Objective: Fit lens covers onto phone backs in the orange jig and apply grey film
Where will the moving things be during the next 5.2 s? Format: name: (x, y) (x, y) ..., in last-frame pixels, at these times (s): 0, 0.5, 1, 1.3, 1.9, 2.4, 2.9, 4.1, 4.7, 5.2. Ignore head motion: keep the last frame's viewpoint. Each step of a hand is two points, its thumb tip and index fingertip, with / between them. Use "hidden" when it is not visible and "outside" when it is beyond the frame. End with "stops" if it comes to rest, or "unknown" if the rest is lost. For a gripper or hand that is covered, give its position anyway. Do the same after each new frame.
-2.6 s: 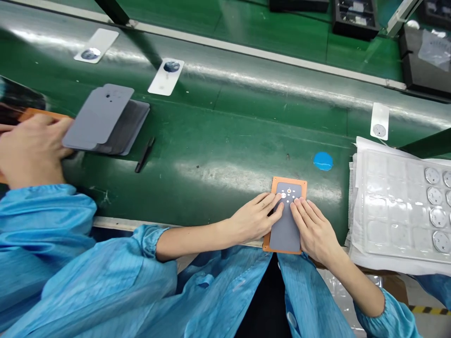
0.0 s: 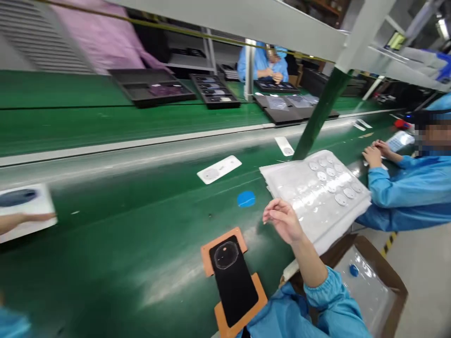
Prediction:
white phone back with grey inside: hidden hidden (146, 251) (138, 227) (115, 227) (136, 225) (185, 219) (205, 234) (218, 236) (149, 211)
round lens cover: hidden (344, 199) (317, 200) (241, 232) (226, 254) stops
right hand: (273, 210)/(272, 208) (345, 206)/(344, 199) (319, 202)/(316, 198) (244, 229)/(242, 229) (237, 263)/(223, 271) (214, 240)/(202, 245) (217, 226)/(215, 225) (222, 223)/(219, 224) (224, 224)/(222, 225) (252, 198)/(253, 201)

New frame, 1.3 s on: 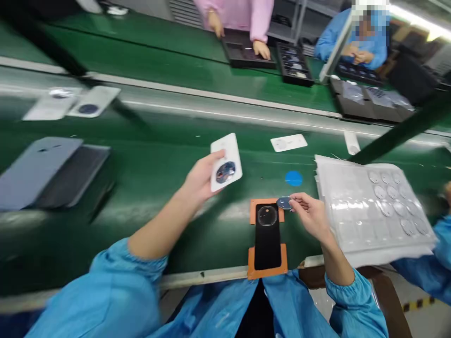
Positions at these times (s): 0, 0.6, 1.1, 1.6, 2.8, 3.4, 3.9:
white phone back with grey inside: (225, 161) (222, 154) (231, 159) (256, 171) (267, 190) (276, 197) (235, 153)
round lens cover: (285, 203) (265, 214) stops
left hand: (223, 154)/(231, 151) (244, 162)/(244, 155) (255, 172)/(256, 170) (264, 181)/(269, 184) (267, 202)/(274, 180) (268, 206)/(276, 182) (239, 157)/(250, 159)
right hand: (290, 202)/(287, 201) (272, 226)/(260, 225) (270, 199)/(263, 197) (271, 188)/(270, 187) (275, 188)/(272, 187) (277, 190)/(275, 190) (298, 179)/(298, 182)

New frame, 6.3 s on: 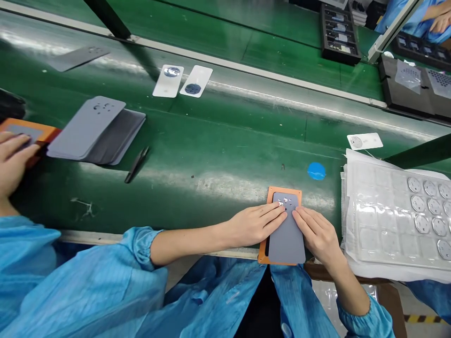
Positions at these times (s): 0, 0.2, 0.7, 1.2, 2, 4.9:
white phone back with grey inside: (286, 230) (285, 229) (281, 232) (282, 225) (282, 227) (330, 131)
white phone back with grey inside: (196, 81) (196, 81) (196, 81) (196, 81) (196, 81) (247, 82)
left hand: (272, 221)/(285, 216) (270, 220)/(282, 216) (273, 217)/(279, 211) (270, 221)/(280, 210) (270, 229)/(282, 210) (256, 104)/(246, 102)
right hand: (303, 223)/(290, 214) (303, 222)/(290, 213) (293, 221)/(283, 203) (297, 232)/(286, 208) (297, 243)/(287, 219) unknown

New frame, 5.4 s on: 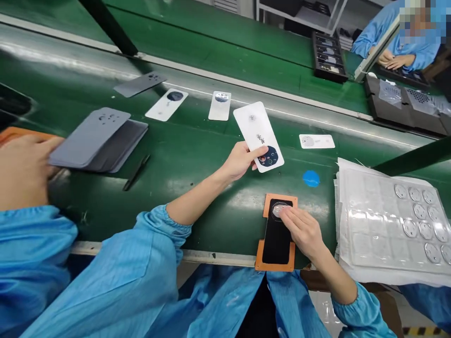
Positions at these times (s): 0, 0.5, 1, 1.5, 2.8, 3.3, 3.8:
white phone back with grey inside: (259, 137) (272, 151) (285, 177) (291, 186) (281, 235) stops
round lens cover: (280, 211) (281, 212) (316, 141) stops
left hand: (271, 149)/(267, 152) (283, 167)/(279, 170) (287, 183)/(296, 175) (290, 195)/(299, 177) (268, 228)/(282, 222) (266, 231)/(277, 220) (266, 240)/(277, 225)
right hand: (292, 221)/(279, 215) (289, 213)/(282, 207) (297, 181)/(293, 183) (299, 182)/(294, 185) (297, 229)/(285, 217) (291, 230)/(281, 211) (295, 244)/(284, 219)

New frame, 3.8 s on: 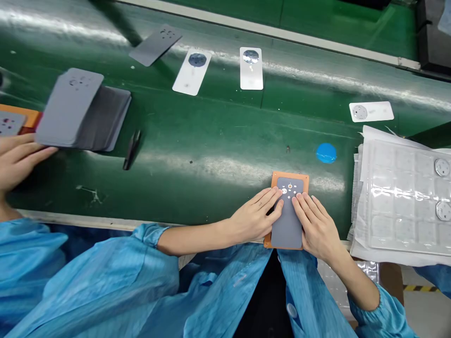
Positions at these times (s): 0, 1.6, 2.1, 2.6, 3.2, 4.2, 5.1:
white phone back with grey inside: (288, 214) (365, 105) stops
white phone back with grey inside: (251, 69) hidden hidden (280, 146) (266, 123) (296, 150) (271, 127)
round lens cover: hidden hidden outside (448, 230) (287, 190) (293, 198) (293, 198)
right hand: (304, 224)/(292, 200) (381, 242)/(376, 222) (450, 239)/outside (442, 228)/(435, 219) (298, 200)/(288, 197) (310, 158)/(305, 159) (337, 161)/(337, 165)

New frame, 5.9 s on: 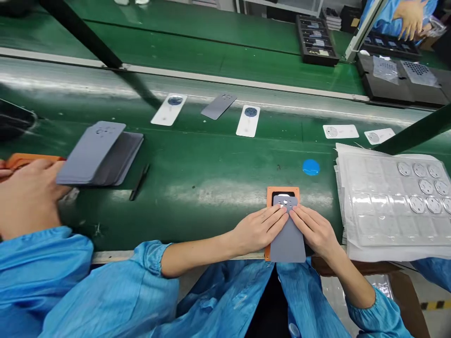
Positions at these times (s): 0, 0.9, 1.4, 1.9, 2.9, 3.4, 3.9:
white phone back with grey inside: (288, 230) (285, 223) (285, 224) (331, 199) (323, 123) stops
white phone back with grey inside: (248, 120) (248, 120) (248, 120) (248, 120) (278, 123) (282, 122) (280, 116)
round lens cover: hidden hidden hidden hidden hidden (424, 206) (309, 203)
left hand: (275, 227)/(294, 218) (274, 229)/(282, 209) (271, 234)/(282, 214) (309, 204)/(310, 205) (291, 121)/(278, 110) (301, 121)/(284, 104) (281, 125)/(274, 116)
right hand: (302, 223)/(288, 214) (297, 221)/(286, 203) (300, 233)/(287, 212) (329, 199)/(331, 198) (297, 130)/(303, 135) (415, 204)/(419, 200) (328, 207)/(320, 200)

